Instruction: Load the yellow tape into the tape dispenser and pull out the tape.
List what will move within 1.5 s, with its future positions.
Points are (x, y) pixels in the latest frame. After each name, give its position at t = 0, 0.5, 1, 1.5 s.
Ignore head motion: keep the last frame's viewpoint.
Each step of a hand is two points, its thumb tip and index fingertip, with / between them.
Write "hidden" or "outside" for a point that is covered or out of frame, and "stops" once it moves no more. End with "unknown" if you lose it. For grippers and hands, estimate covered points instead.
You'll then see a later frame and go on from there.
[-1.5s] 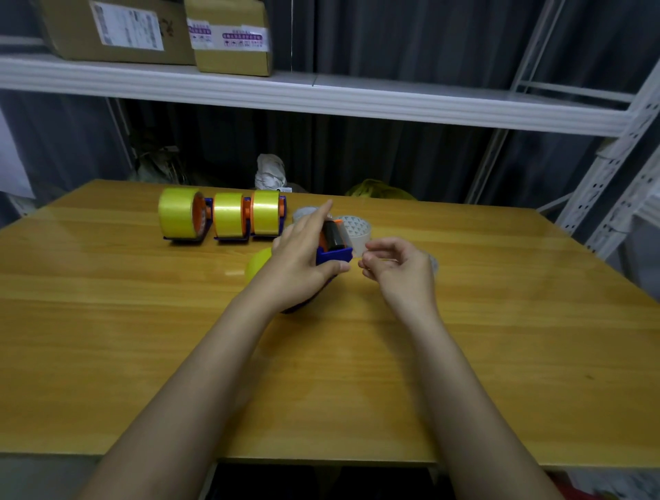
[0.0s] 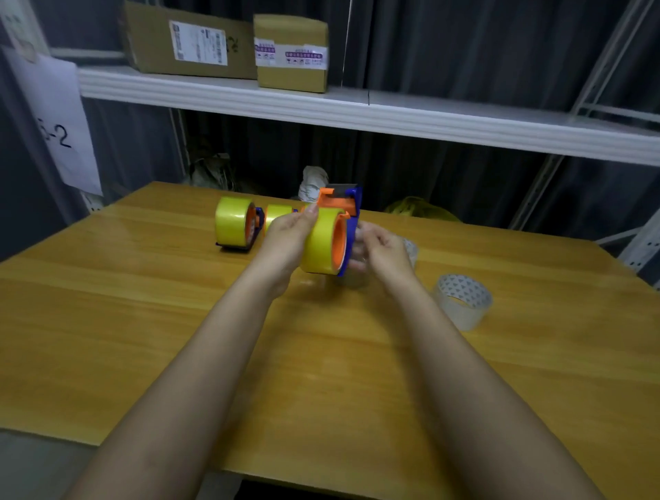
blue tape dispenser with yellow tape: (331, 235) (314, 217) (367, 234) (367, 236)
brown tape roll: hidden (349, 266) (408, 271) (405, 271)
whitish tape roll: hidden (355, 233) (415, 240) (415, 238)
clear tape roll with patterned core: (406, 254) (402, 247) (467, 257) (469, 258)
left hand: (318, 202)/(332, 220) (301, 173)/(313, 192) (373, 189)/(366, 209) (364, 203)/(363, 229)
right hand: (361, 227)/(352, 223) (356, 257)/(349, 234) (426, 257)/(416, 238) (415, 257)/(412, 239)

